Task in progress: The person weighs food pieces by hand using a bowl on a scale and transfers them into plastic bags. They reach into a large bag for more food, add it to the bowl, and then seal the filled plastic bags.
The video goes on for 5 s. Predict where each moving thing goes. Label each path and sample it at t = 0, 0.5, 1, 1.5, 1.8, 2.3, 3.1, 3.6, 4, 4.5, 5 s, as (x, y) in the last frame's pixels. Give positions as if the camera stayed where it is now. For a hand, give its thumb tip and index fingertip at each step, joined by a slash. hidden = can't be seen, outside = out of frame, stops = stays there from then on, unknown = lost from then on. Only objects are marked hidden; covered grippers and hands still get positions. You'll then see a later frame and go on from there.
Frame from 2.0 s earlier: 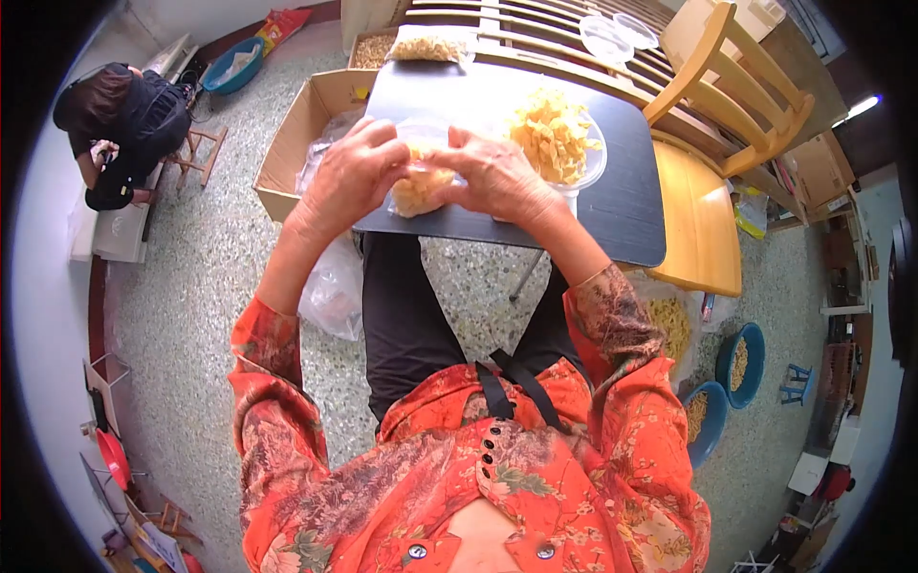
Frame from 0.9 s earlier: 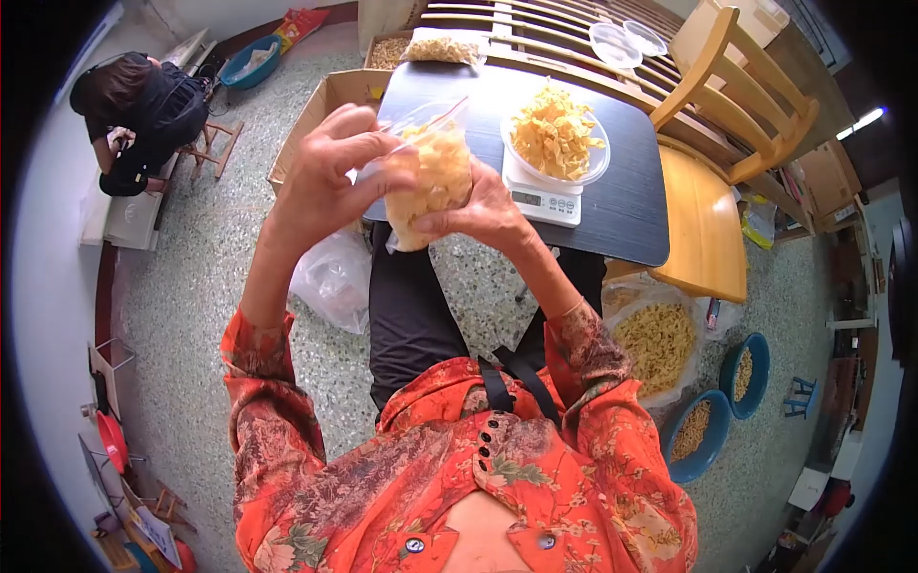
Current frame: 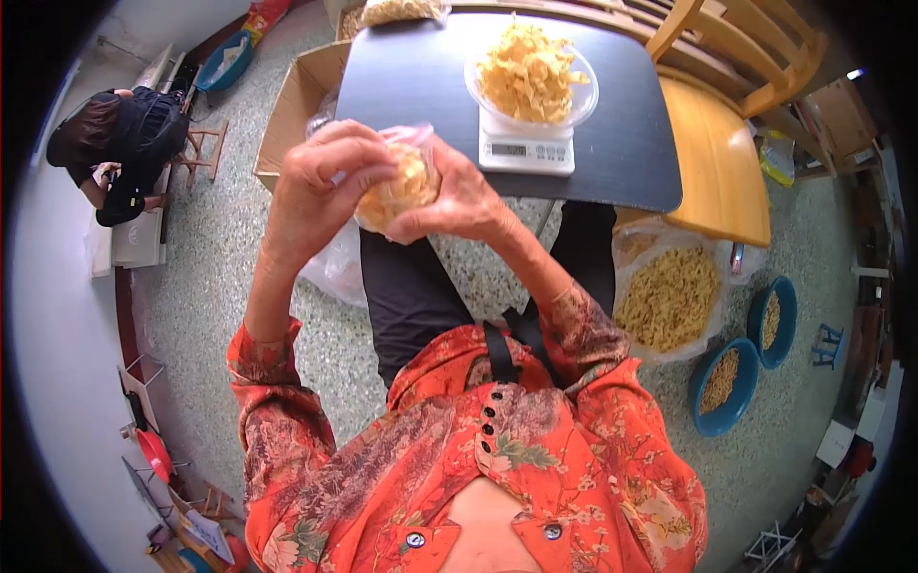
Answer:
clear zip bag of yellow food strips: (400, 186) (428, 202) (447, 214) (421, 180) (409, 178) (380, 169) outside outside outside stops
left hand: (389, 174)/(388, 163) (411, 183)/(419, 142) (424, 192)/(415, 183) (332, 160)/(330, 166) (305, 174)/(312, 183) (296, 159)/(282, 164) outside outside outside outside outside
right hand: (389, 234)/(383, 152) (413, 226)/(404, 172) (437, 179)/(439, 175) (521, 211)/(457, 148) (496, 203)/(435, 149) (417, 176)/(397, 151) outside outside outside stops

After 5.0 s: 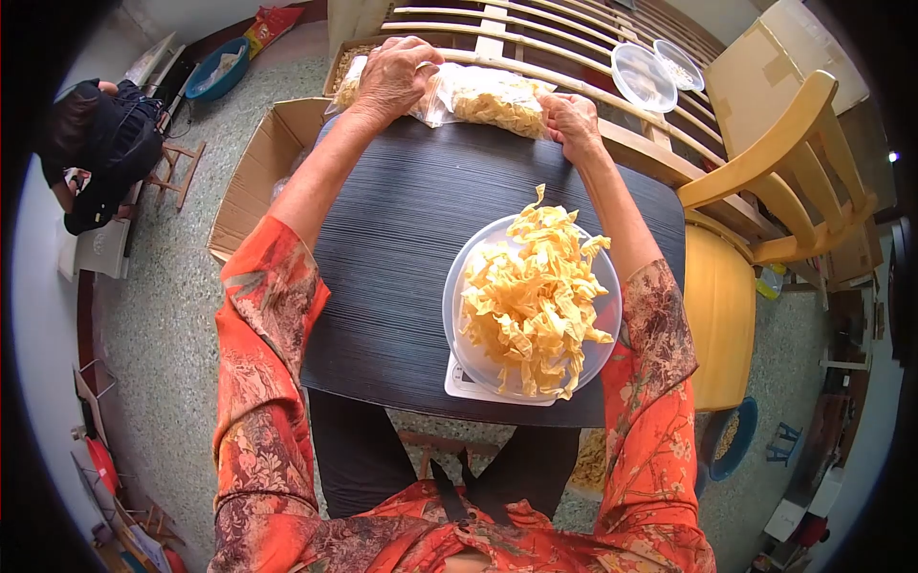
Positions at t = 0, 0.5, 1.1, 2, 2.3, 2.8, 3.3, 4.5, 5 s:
clear zip bag of yellow food strips: (493, 100) (493, 100) (480, 101) (489, 103) (479, 101) (473, 101) (489, 102) stops
left hand: (437, 65)/(437, 58) (462, 50)/(455, 47) (447, 56)/(444, 43) (484, 119)/(478, 73) (431, 28)/(442, 16) (462, 114)/(465, 74) (469, 103)/(475, 72) (381, 388)/(378, 384) (446, 132)/(459, 55)
right hand: (532, 87)/(542, 96) (526, 91)/(535, 97) (517, 90)/(522, 105) (516, 96)/(532, 105) (536, 87)/(545, 88) (493, 122)/(484, 96) (517, 110)/(512, 76) (630, 445)/(637, 434) (557, 158)/(584, 119)

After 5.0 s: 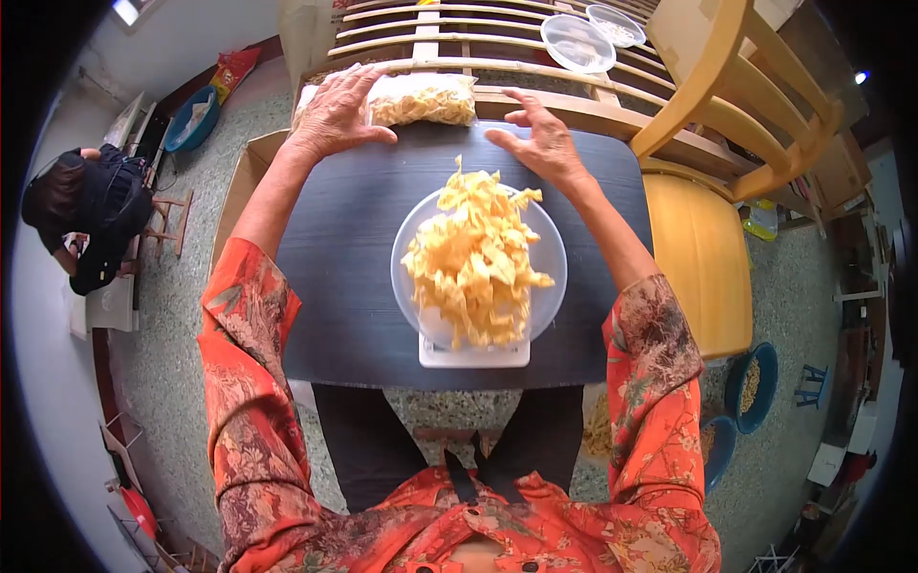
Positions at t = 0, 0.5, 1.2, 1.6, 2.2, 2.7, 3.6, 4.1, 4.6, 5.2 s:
clear zip bag of yellow food strips: (318, 100) (322, 106) (340, 109) (343, 108) (335, 116) stops
left hand: (390, 134)/(386, 65) (404, 126)/(407, 66) (337, 133)/(337, 60) (344, 132)/(342, 78) (336, 139)/(321, 98) (448, 474)/(432, 462) (475, 430)/(473, 413) stops
right hand: (490, 132)/(510, 91) (457, 120)/(462, 85) (454, 125)/(467, 82) (456, 121)/(465, 84) (529, 118)/(537, 100) (629, 333)/(633, 322) (530, 304)/(538, 292) (471, 252)/(457, 224) (461, 255)/(451, 218) (484, 262)/(488, 243)

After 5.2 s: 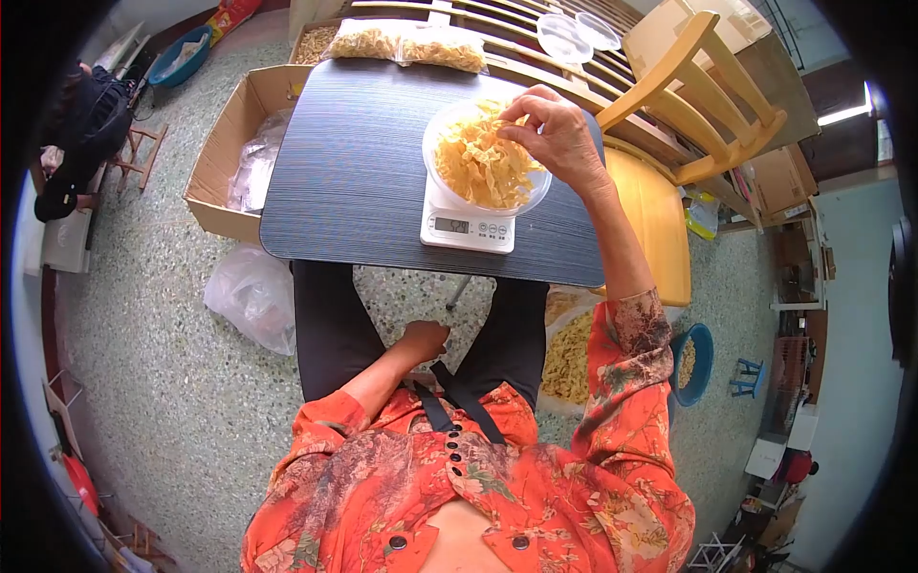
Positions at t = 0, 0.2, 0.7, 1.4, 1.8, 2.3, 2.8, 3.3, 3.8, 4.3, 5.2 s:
clump of yellow food strips: (498, 117) (501, 116) (515, 96) (554, 60) (564, 54) (540, 99) (580, 101) (584, 83) (569, 73) (594, 68) (627, 133)
left hand: (442, 354)/(440, 337) (441, 354)/(440, 337) (442, 354)/(439, 338) (440, 353)/(438, 337) (437, 352)/(435, 337) (434, 352)/(432, 336) (435, 353)/(432, 339) (476, 162)/(472, 156) (534, 130)/(505, 104) (500, 129)/(486, 123) (508, 108)/(493, 101)
right hand: (502, 132)/(507, 120) (506, 129)/(515, 121) (521, 109)/(535, 106) (565, 66)/(577, 69) (578, 53)/(588, 54) (609, 51)/(616, 58) (615, 72)/(619, 79) (599, 73)/(607, 79) (583, 71)/(589, 79) (608, 59)/(611, 65) (641, 109)/(641, 113)

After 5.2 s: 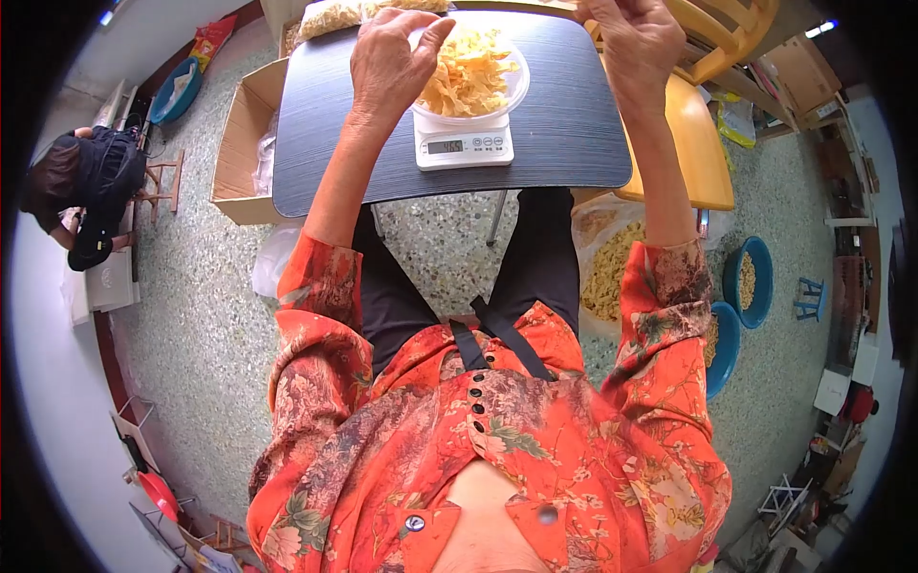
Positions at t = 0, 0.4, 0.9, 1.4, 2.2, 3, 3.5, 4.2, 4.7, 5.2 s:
clump of yellow food strips: (581, 10) (584, 20) (549, 22) (502, 10) (448, 16) (456, 15) (553, 60) (649, 277) hidden hidden
left hand: (448, 26)/(436, 25) (386, 63)/(398, 66) (453, 254)/(455, 269) (428, 9)/outside (472, 21)/(458, 13) (477, 24)/(465, 12) (568, 81)/(560, 57) (656, 266)/(663, 248) (487, 277)/(486, 275) (325, 325)/(331, 331)
right hand: outside (597, 16)/(602, 18) (563, 33)/(573, 27) (517, 16)/(525, 13) (591, 49)/(590, 50) (590, 194)/(585, 195) (615, 230)/(611, 231) (650, 291)/(646, 285) (605, 258)/(600, 257) (533, 229)/(520, 245)

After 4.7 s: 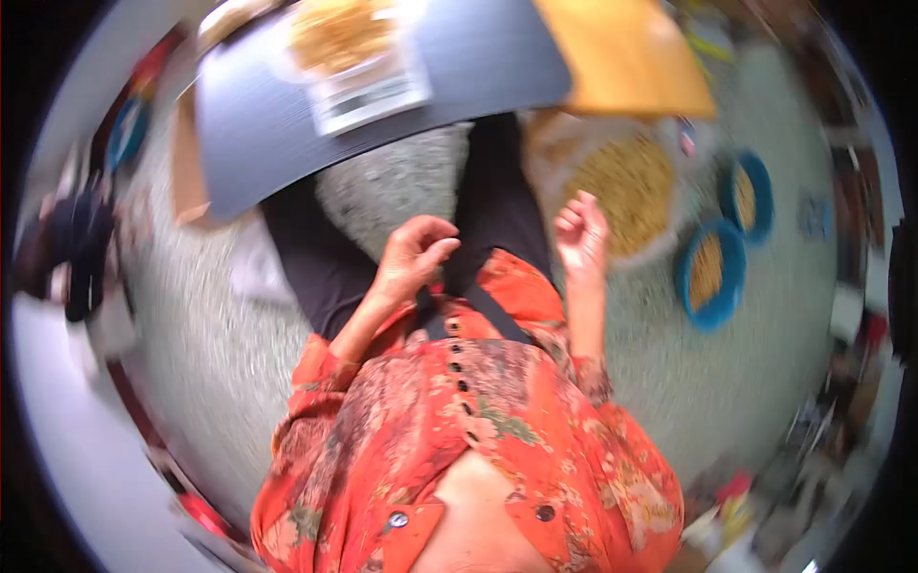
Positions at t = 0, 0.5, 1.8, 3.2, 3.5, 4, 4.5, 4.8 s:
large translucent plastic bag: (262, 264) (262, 264) (249, 270) (246, 283) (241, 284) (256, 272) (253, 273) (248, 272)
left hand: (453, 241)/(452, 238) (305, 316)/(313, 321) (255, 256)/(251, 252) (275, 274)/(276, 272) (262, 237)/(253, 233) (295, 257)/(294, 254) (281, 245)/(279, 246) (278, 244)/(264, 251)
right hand: (589, 199)/(584, 199) (497, 178)/(484, 199) (523, 193)/(491, 197) (510, 194)/(483, 202) (506, 197)/(483, 204) (506, 198)/(484, 202) (504, 203)/(483, 207) (500, 207)/(478, 210)

